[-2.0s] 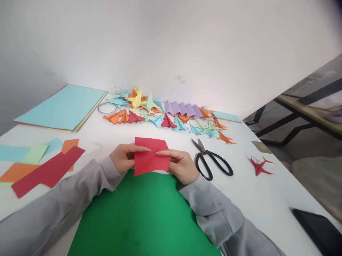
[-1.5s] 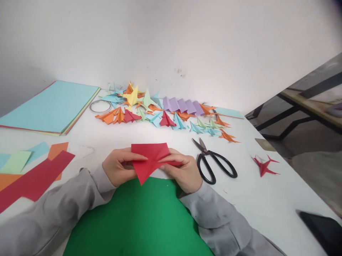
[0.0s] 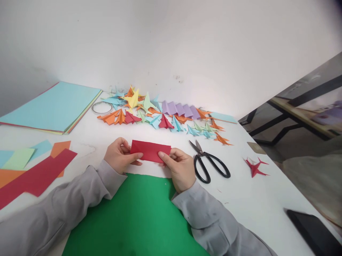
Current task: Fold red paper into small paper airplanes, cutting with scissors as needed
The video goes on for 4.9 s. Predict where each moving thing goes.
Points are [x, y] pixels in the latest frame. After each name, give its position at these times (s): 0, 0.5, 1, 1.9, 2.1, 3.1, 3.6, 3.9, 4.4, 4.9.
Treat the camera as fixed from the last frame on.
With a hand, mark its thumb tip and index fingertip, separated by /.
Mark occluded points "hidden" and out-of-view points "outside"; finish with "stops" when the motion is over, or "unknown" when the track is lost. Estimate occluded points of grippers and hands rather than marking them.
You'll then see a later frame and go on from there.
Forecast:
left hand: [147, 153]/[129, 149] [150, 157]/[132, 152] [149, 154]/[130, 151] [149, 154]/[131, 151] [149, 154]/[131, 151] [149, 153]/[131, 152] [151, 156]/[135, 146] [156, 164]/[142, 146] [157, 166]/[144, 147] [154, 167]/[144, 147]
right hand: [159, 152]/[162, 154] [152, 161]/[157, 149] [155, 156]/[159, 154] [157, 152]/[157, 155] [157, 152]/[158, 156] [157, 151]/[158, 155] [157, 152]/[158, 157] [156, 153]/[157, 158] stops

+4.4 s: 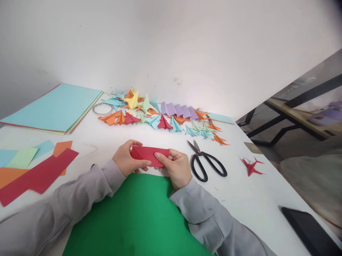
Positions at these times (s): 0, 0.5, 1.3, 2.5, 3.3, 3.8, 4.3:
left hand: [156, 164]/[143, 147] [153, 166]/[144, 147] [152, 158]/[149, 150] [153, 163]/[145, 150] stops
right hand: [155, 152]/[156, 158] [155, 153]/[157, 159] [158, 151]/[159, 154] [156, 152]/[157, 157] [148, 163]/[155, 148] [150, 160]/[154, 151] [150, 161]/[154, 151]

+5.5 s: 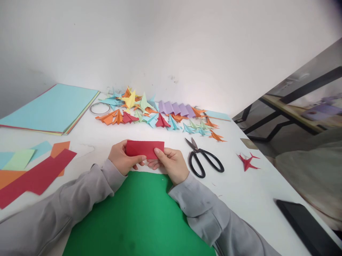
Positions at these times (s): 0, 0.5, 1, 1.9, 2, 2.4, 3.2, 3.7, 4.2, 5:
right hand: [154, 149]/[149, 155] [154, 149]/[149, 155] [148, 158]/[147, 157] [146, 158]/[148, 164] [146, 158]/[148, 163] [146, 160]/[147, 163] [146, 158]/[147, 163] [146, 158]/[148, 163] [147, 158]/[148, 163] [149, 157]/[151, 163]

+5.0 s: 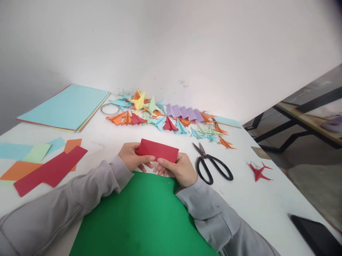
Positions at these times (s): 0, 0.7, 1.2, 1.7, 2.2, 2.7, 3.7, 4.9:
left hand: [159, 159]/[153, 153] [157, 151]/[154, 152] [159, 160]/[154, 155] [159, 160]/[154, 153] [156, 153]/[152, 146] [155, 151]/[150, 141] [157, 156]/[150, 148] [157, 162]/[152, 157]

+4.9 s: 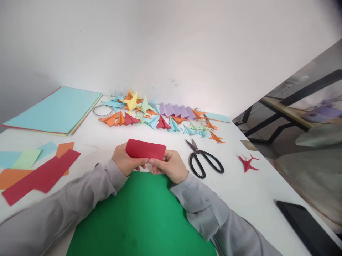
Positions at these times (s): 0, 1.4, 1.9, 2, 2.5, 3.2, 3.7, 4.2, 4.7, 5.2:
red square of origami paper: [146, 150] [146, 151] [150, 148] [150, 148] [151, 144] [150, 141] [149, 145] [144, 161] [146, 167] [145, 168]
left hand: [151, 160]/[146, 156] [151, 159]/[146, 155] [149, 151]/[140, 144] [146, 148]/[139, 143] [142, 143]/[137, 140] [139, 139]/[134, 145] [141, 142]/[141, 139] [151, 163]/[150, 157] [154, 172]/[157, 166] [153, 162]/[152, 164]
right hand: [148, 160]/[150, 163] [148, 160]/[150, 164] [153, 158]/[156, 165] [154, 156]/[156, 162] [156, 153]/[159, 158] [161, 148]/[165, 158] [156, 162]/[150, 161] [151, 157]/[152, 159] [155, 153]/[158, 158] [164, 148]/[165, 152]

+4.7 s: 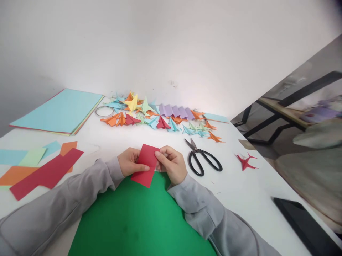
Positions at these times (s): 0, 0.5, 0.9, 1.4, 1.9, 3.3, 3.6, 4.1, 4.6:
red square of origami paper: [146, 164] [146, 165] [146, 152] [144, 152] [145, 154] [150, 149] [150, 155] [147, 153] [148, 148]
left hand: [153, 169]/[157, 163] [153, 159]/[152, 161] [148, 148]/[150, 148] [145, 155]/[150, 153] [145, 159]/[148, 160] [136, 150]/[140, 151] [141, 153]/[145, 154] [148, 151]/[147, 146] [146, 149]/[142, 137]
right hand: [155, 151]/[157, 156] [164, 146]/[165, 150] [152, 153]/[152, 155] [155, 155]/[151, 153] [153, 159]/[149, 159] [162, 151]/[159, 153] [153, 156]/[152, 150] [158, 150]/[155, 153] [152, 157]/[151, 155]

